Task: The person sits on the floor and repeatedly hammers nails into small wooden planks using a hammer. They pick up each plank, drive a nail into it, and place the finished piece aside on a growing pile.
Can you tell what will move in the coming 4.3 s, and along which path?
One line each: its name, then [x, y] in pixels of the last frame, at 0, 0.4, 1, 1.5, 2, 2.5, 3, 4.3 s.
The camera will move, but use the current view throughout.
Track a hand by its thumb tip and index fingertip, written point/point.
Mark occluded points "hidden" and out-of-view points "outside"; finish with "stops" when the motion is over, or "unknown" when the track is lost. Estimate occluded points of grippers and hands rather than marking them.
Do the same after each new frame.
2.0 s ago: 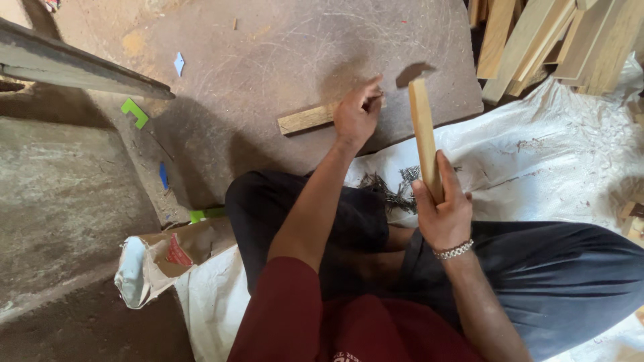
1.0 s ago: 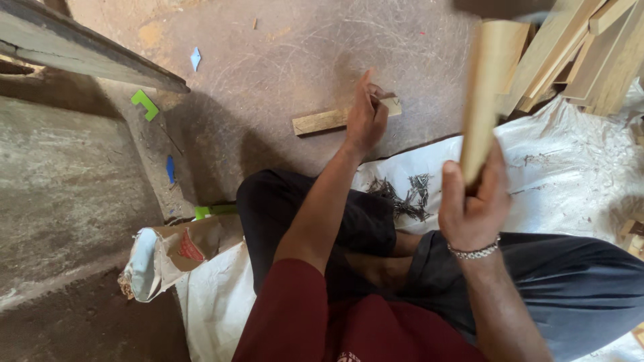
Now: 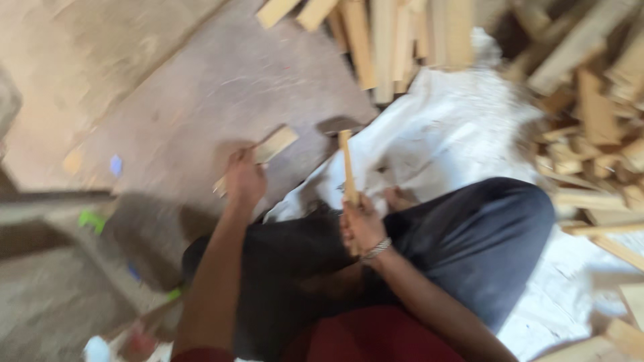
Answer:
hammer with wooden handle: [349, 176] [340, 182] [337, 125] [352, 190] [342, 182] [337, 180] [317, 180] [340, 187]
short brownish wooden plank: [262, 156] [405, 104] hidden hidden hidden hidden hidden hidden
short pale wooden plank: hidden hidden [382, 31] [376, 21] [284, 124] [230, 177] stops
left hand: [261, 165]/[255, 146] [417, 68]/[415, 57] [393, 92]/[367, 70] [374, 72]/[366, 74] [269, 168]/[263, 159] [281, 204]/[280, 193] [338, 225]/[340, 222] [283, 175]/[284, 169]
right hand: [341, 201]/[343, 202] [332, 203]/[332, 202] [343, 201]/[340, 197] [342, 200]/[339, 199] [337, 202]/[337, 204] [331, 210]/[338, 190] [314, 208]/[323, 183] [336, 212]/[336, 196]

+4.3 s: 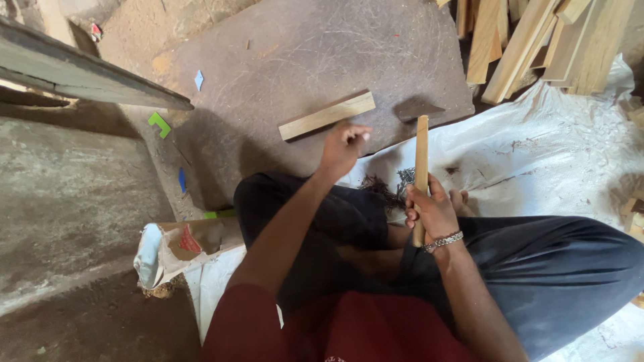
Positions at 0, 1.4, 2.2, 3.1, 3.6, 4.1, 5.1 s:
hammer with wooden handle: [422, 166] [394, 122] [380, 123] [418, 170] [416, 176] [406, 147] [420, 175]
short pale wooden plank: [327, 116] [327, 116] [327, 116] [361, 76] [345, 120] [319, 123] [319, 123]
left hand: [365, 136]/[368, 130] [366, 102]/[356, 77] [356, 110]/[342, 72] [364, 92]/[353, 68] [313, 120]/[301, 111] [401, 213]/[406, 205] [390, 179]/[386, 179]
right hand: [409, 188]/[412, 174] [392, 164]/[407, 132] [383, 160]/[390, 128] [408, 192]/[430, 164] [404, 193]/[427, 166] [397, 177]/[419, 144] [409, 194]/[430, 165]

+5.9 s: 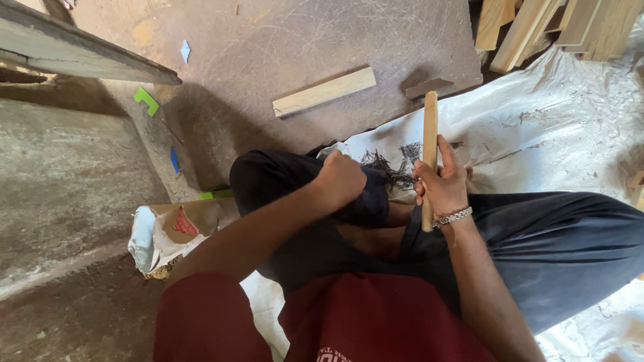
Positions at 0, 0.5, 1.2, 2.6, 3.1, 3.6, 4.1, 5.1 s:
hammer with wooden handle: [430, 146] [429, 143] [429, 142] [394, 82] [397, 102] [422, 151] [415, 152] [424, 147]
short pale wooden plank: [324, 92] [324, 92] [324, 92] [324, 92] [324, 92] [347, 83] outside outside
left hand: [353, 183]/[350, 182] [366, 73]/[369, 68] [367, 69]/[372, 62] [364, 79]/[350, 42] [359, 80]/[349, 42] [338, 98]/[340, 69] [641, 29]/[627, 17] [517, 56]/[519, 64]
right hand: [416, 164]/[438, 135] [416, 160]/[438, 131] [416, 160]/[438, 131] [393, 127]/[409, 88] [389, 143]/[404, 108] [411, 166]/[429, 141] [407, 156]/[418, 134] [415, 159]/[429, 135]

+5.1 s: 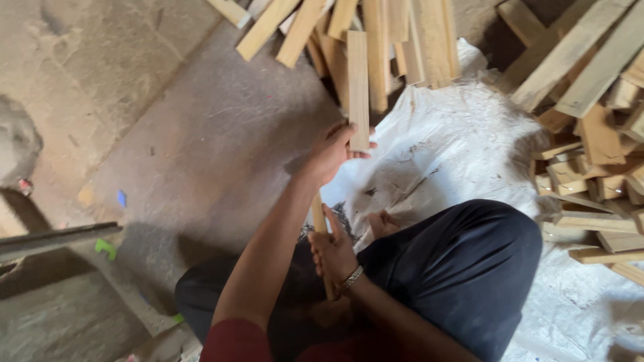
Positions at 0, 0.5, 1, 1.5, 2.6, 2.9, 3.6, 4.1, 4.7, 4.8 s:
hammer with wooden handle: [319, 221] [313, 224] [304, 194] [302, 214] [318, 218] [318, 216] [318, 215] [318, 215] [287, 201] [273, 193]
pinkish striped wooden plank: [358, 90] [254, 176] [230, 204] stops
left hand: [354, 126]/[363, 129] [236, 208]/[226, 194] [319, 260]/[314, 247] [327, 253]/[328, 250] [275, 204]/[266, 196] [274, 205]/[271, 196] [261, 168]/[261, 162] [262, 167]/[262, 163] [267, 173]/[249, 155] [267, 173]/[243, 154]
right hand: [311, 237]/[324, 207] [307, 244]/[321, 211] [308, 227]/[310, 189] [308, 247]/[309, 206] [313, 245]/[323, 205] [312, 244]/[324, 205] [312, 244]/[325, 204] [312, 243]/[324, 204] [300, 238]/[295, 202] [289, 235]/[281, 201]

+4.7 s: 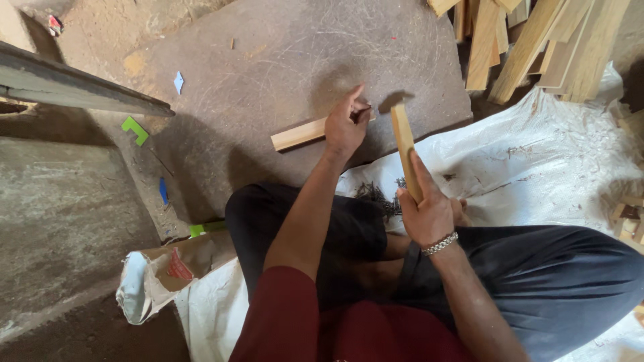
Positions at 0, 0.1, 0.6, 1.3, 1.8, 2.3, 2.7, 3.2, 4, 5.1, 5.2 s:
hammer with wooden handle: [406, 149] [403, 135] [403, 118] [395, 142] [417, 168] [420, 164] [408, 174] [402, 146] [406, 171] [421, 175] [420, 175]
pinkish striped wooden plank: [318, 130] [318, 130] [318, 130] [318, 130] [317, 129] [357, 95] [327, 132] stops
left hand: [369, 111]/[363, 84] [368, 112]/[357, 81] [367, 114]/[349, 79] [359, 118]/[346, 81] [359, 120]/[361, 100] [324, 85]/[310, 76] [341, 163]/[336, 159] [392, 211]/[394, 206] [388, 214]/[389, 212] [373, 108]/[374, 101] [372, 109]/[374, 102]
right hand: [400, 191]/[418, 153] [397, 184]/[415, 146] [399, 173]/[414, 136] [395, 179]/[404, 149] [402, 202]/[425, 169] [406, 194]/[434, 162] [394, 206]/[420, 174] [396, 185]/[414, 148] [393, 200]/[417, 167] [407, 198]/[427, 168] [407, 197]/[427, 168]

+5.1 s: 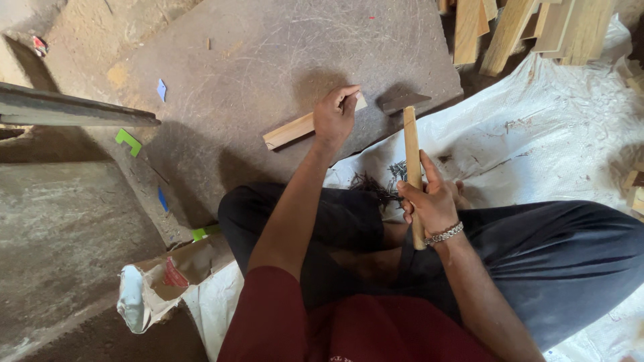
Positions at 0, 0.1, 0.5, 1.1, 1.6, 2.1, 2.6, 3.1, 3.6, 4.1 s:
hammer with wooden handle: [413, 161] [411, 161] [400, 142] [398, 110] [403, 137] [421, 160] [416, 125] [424, 120] [416, 170] [405, 171]
pinkish striped wooden plank: [310, 123] [310, 123] [310, 123] [310, 123] [310, 123] [339, 106] outside outside outside hidden
smooth beige wooden plank: hidden hidden hidden hidden hidden outside outside outside [528, 38] [342, 116]
left hand: [357, 95]/[357, 87] [357, 96]/[357, 88] [360, 101]/[355, 82] [353, 105]/[339, 74] [347, 108]/[338, 77] [329, 117]/[327, 97] outside [534, 52]/[515, 35] [492, 85]/[503, 77] [317, 136]/[317, 125]
right hand: [399, 186]/[419, 153] [399, 186]/[419, 153] [394, 181]/[413, 139] [390, 166]/[406, 133] [389, 182]/[410, 143] [403, 180]/[428, 150] [394, 183]/[405, 163] [402, 184]/[401, 168] [403, 184]/[419, 155] [391, 194]/[414, 162]

